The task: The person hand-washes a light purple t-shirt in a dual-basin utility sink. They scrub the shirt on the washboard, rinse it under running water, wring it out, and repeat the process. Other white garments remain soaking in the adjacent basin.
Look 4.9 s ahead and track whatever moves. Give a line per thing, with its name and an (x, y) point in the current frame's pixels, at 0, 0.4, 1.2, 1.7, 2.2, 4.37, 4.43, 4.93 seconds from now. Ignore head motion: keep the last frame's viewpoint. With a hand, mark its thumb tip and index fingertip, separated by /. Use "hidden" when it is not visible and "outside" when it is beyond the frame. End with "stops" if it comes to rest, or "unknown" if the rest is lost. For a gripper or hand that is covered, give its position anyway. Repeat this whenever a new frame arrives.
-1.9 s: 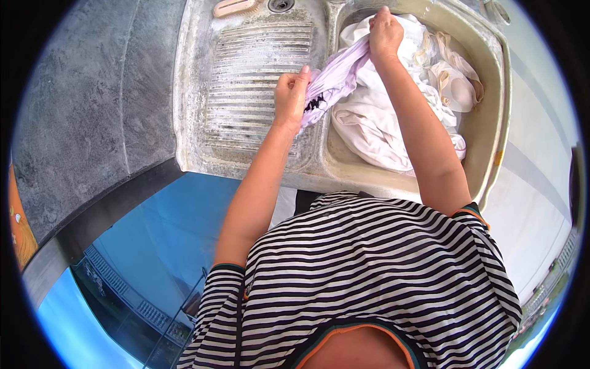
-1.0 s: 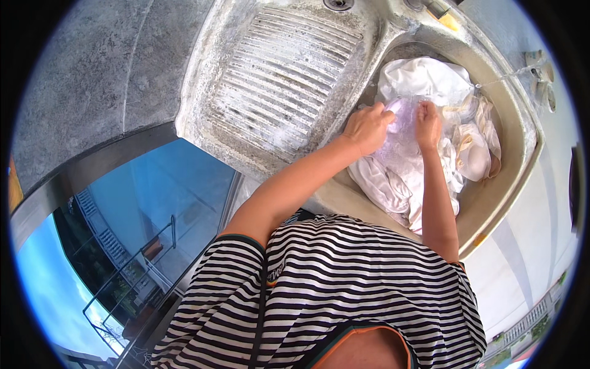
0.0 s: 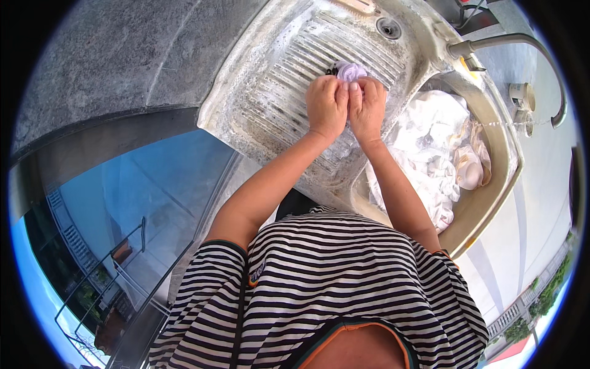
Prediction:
light purple t-shirt: (349, 74) (360, 69) (340, 109) (343, 108) (346, 101) (335, 89) (339, 88) (423, 143)
left hand: (347, 86)/(342, 85) (358, 27)/(349, 24) (343, 103)/(336, 104) (344, 101)/(341, 99) (348, 82)/(344, 82) (348, 60)/(342, 72) (346, 54)/(343, 67) (408, 144)/(404, 135)
right hand: (349, 85)/(355, 84) (367, 36)/(371, 36) (344, 112)/(345, 115) (348, 101)/(350, 104) (348, 81)/(352, 84) (354, 64)/(351, 70) (359, 66)/(357, 72) (428, 157)/(434, 156)

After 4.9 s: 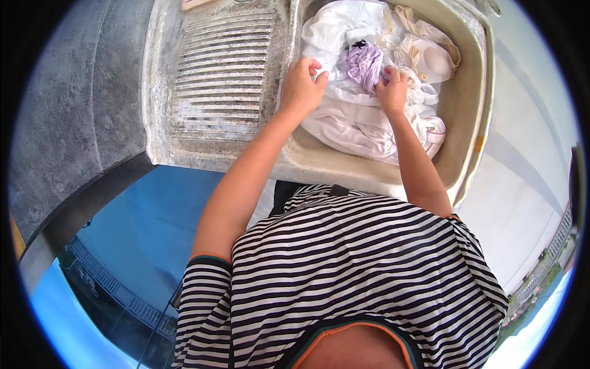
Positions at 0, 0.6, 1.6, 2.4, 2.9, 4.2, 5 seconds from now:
light purple t-shirt: (364, 65) (356, 70) (353, 67) (319, 17) (332, 8) (324, 53) (228, 70)
white garment: (341, 31) (341, 31) (341, 31) (406, 78) (415, 104) (419, 88) (419, 88)
left hand: (324, 73)/(316, 68) (323, 62)/(345, 77) (355, 71)/(345, 51) (313, 8)/(304, 1) (349, 21)/outside (323, 36)/(313, 36) (204, 54)/(223, 43)
right hand: (379, 76)/(386, 71) (328, 92)/(334, 87) (349, 34)/(346, 41) (442, 102)/(435, 92) (430, 87)/(437, 61) (340, 29)/(349, 32) (232, 57)/(239, 57)

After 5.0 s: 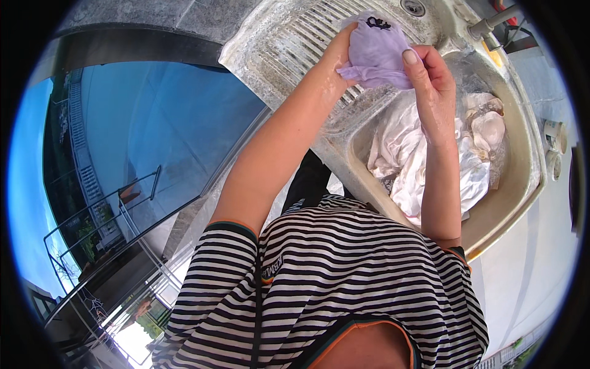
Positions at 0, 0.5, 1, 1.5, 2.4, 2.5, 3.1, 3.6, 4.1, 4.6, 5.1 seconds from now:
light purple t-shirt: (378, 54) (315, 51) (315, 50) (314, 49) (314, 49) (310, 48) (308, 53) (305, 41) (323, 56) (344, 49) (349, 35)
left hand: (362, 21)/(381, 29) (308, 37)/(283, 29) (302, 41)/(277, 34) (301, 40)/(278, 34) (302, 41)/(277, 34) (303, 42)/(276, 32) (318, 99)/(293, 65) (332, 66)/(328, 48) (317, 32)/(309, 23) (346, 13)/(350, 12) (355, 4)/(354, 5)
right hand: (405, 55)/(403, 58) (382, 158)/(383, 155) (400, 148)/(395, 149) (347, 82)/(327, 80) (359, 77)/(334, 69) (343, 59)/(323, 48) (398, 137)/(394, 138) (369, 56)/(362, 48) (392, 148)/(387, 143) (355, 25)/(371, 27) (357, 7)/(366, 10)

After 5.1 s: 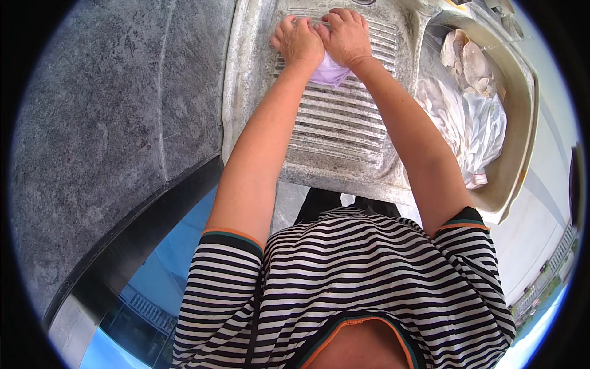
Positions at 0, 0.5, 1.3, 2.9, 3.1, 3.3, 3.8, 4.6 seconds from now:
light purple t-shirt: (326, 63) (329, 71) (339, 97) (331, 75) (333, 70) (324, 77) (456, 93) (439, 106)
left hand: (312, 28)/(309, 29) (318, 36)/(315, 34) (329, 68)/(328, 67) (341, 81)/(339, 88) (340, 68)/(335, 79) (326, 41)/(328, 57) (448, 71)/(435, 79) (436, 99)/(439, 83)
right hand: (318, 31)/(326, 28) (322, 33)/(330, 37) (336, 63)/(343, 70) (342, 84)/(344, 90) (342, 70)/(342, 79) (333, 50)/(334, 63) (503, 94)/(497, 98) (458, 113)/(459, 110)

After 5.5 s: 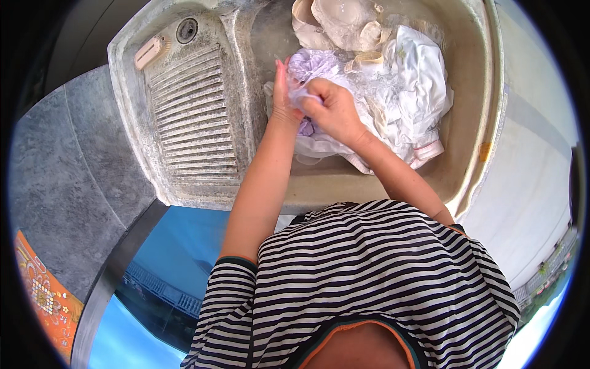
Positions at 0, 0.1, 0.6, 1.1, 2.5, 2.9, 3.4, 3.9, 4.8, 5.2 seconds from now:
light purple t-shirt: (312, 78) (318, 95) (315, 77) (313, 88) (300, 126) (344, 110) (342, 104) (324, 128) (330, 114) (340, 91)
left hand: (276, 60)/(296, 55) (281, 62)/(315, 60) (264, 51)/(271, 48) (268, 63)/(296, 57) (46, 202)/(42, 196) (298, 164)/(293, 146) (302, 82)/(275, 61) (284, 68)/(302, 63) (301, 59)/(308, 62) (296, 90)/(281, 73)
right hand: (305, 100)/(314, 105) (253, 146)/(258, 141) (359, 40)/(373, 42) (268, 131)/(270, 122) unknown

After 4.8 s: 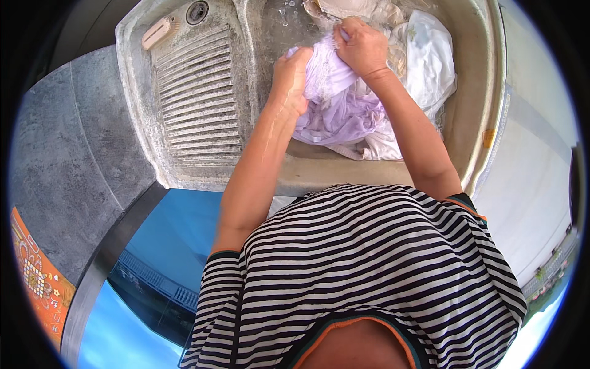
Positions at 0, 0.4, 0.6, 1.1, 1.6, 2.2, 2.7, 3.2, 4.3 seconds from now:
light purple t-shirt: (334, 94) (343, 74) (346, 77) (348, 90) (338, 81) (344, 42) (343, 63) (348, 79) (303, 4)
left hand: (307, 40)/(312, 45) (300, 74)/(285, 58) (301, 99)/(291, 79) (278, 56)/(301, 54) (302, 47)/(294, 44) (253, 15)/(251, 18) (282, 39)/(289, 38) (311, 52)/(299, 50) (90, 51)/(70, 70)
right hand: (330, 34)/(338, 37) (386, 39)/(387, 20) (355, 44)/(344, 22) (329, 74)/(335, 75) (355, 37)/(363, 40) outside (370, 14)/(374, 11) (273, 46)/(283, 48) unknown

